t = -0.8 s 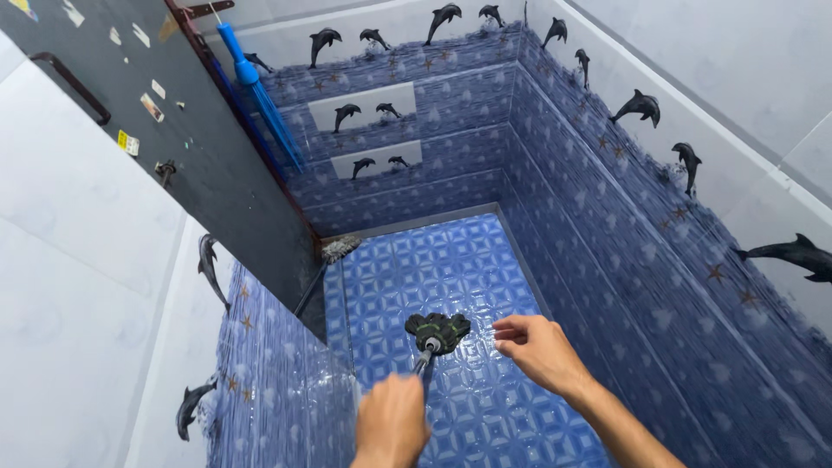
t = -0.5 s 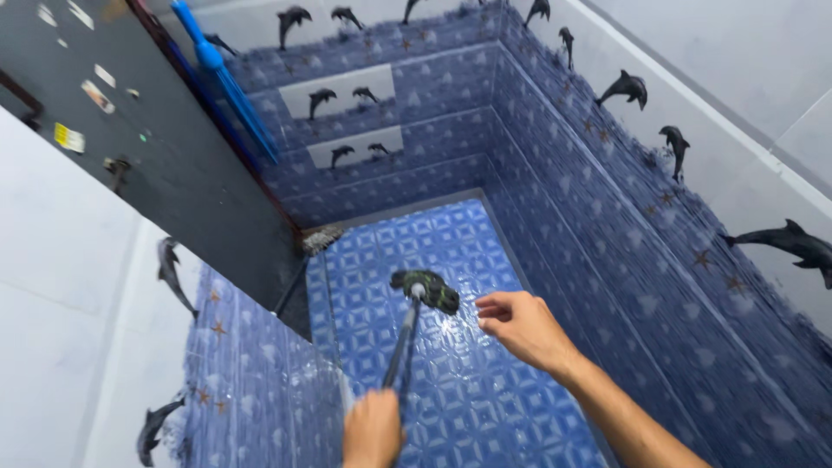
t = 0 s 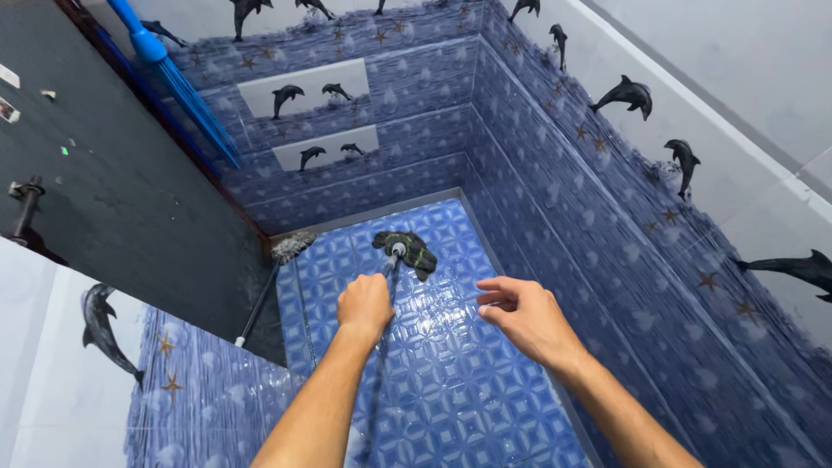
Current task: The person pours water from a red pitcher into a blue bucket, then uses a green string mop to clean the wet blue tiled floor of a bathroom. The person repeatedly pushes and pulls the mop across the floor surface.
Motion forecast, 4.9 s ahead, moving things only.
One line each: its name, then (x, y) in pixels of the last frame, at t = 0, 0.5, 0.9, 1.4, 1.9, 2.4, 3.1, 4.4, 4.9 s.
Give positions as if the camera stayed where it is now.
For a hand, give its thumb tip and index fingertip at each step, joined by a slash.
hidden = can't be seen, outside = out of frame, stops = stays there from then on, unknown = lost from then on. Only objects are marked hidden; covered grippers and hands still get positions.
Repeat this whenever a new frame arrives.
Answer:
green string mop: (393, 261) (383, 306) (362, 448) outside (304, 348) (286, 346) outside (291, 340) (335, 404)
left hand: (379, 304)/(378, 298) (342, 390)/(338, 381) outside outside (302, 412)/(305, 410) (265, 430)/(267, 425) outside (283, 394)/(278, 375) (299, 421)/(287, 403)
right hand: (485, 308)/(482, 285) (489, 350)/(477, 319) (491, 459)/(475, 417) outside (398, 423)/(392, 390) (402, 438)/(393, 400) outside (403, 432)/(397, 398) (347, 437)/(342, 355)

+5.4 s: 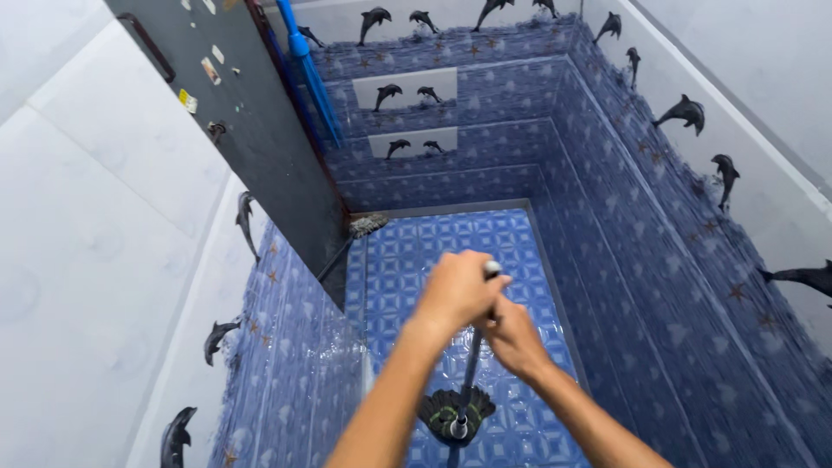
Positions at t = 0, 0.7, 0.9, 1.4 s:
green string mop: (468, 381) (568, 396) (575, 398) (581, 396)
left hand: (506, 280)/(494, 280) (655, 333)/(638, 280) (636, 332)/(618, 288) (619, 332)/(600, 298)
right hand: (483, 320)/(474, 310) (684, 330)/(679, 340) (702, 336)/(706, 353) (710, 331)/(709, 339)

